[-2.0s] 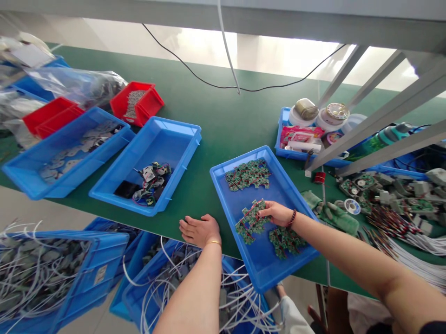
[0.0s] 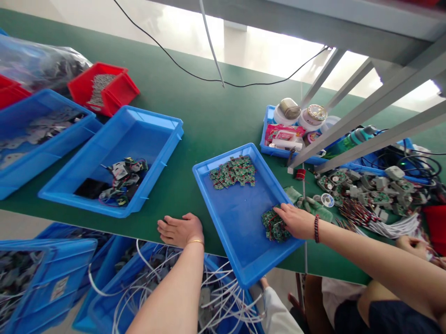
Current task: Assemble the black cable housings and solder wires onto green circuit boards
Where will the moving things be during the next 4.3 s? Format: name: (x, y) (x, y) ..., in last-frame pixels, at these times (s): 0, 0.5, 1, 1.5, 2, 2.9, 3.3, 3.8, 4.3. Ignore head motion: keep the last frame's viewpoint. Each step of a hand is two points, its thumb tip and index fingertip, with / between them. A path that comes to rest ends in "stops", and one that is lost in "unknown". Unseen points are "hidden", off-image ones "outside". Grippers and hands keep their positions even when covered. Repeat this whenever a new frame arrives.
green circuit board panel: (277, 224) (288, 225) (242, 167) (246, 168) stops
green circuit board panel: hidden hidden (276, 223) (276, 223) (276, 224) (225, 183) stops
green circuit board panel: hidden hidden hidden hidden hidden (276, 224) (276, 224) (276, 222) (273, 212)
right hand: (286, 226)/(277, 217) (296, 226)/(293, 224) (243, 164)/(244, 156) (284, 222)/(274, 214) (286, 230)/(281, 231) (259, 206)/(255, 197) (282, 230)/(276, 222) (284, 226)/(281, 227) (276, 205)/(276, 202)

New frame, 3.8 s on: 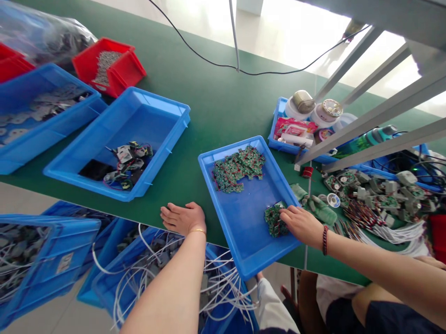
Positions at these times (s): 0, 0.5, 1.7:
green circuit board panel: (277, 218) (275, 208) (224, 172)
right hand: (284, 222)/(281, 223) (279, 201)/(278, 198) (275, 221)/(275, 217)

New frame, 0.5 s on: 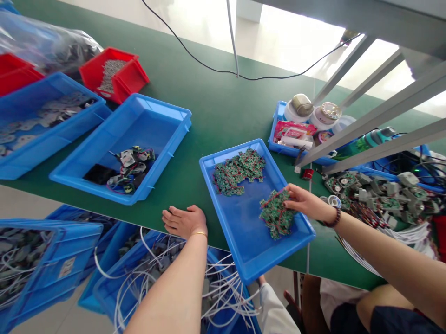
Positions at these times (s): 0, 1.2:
green circuit board panel: (276, 211) (225, 175)
right hand: (280, 203)/(280, 201) (277, 224)/(277, 220)

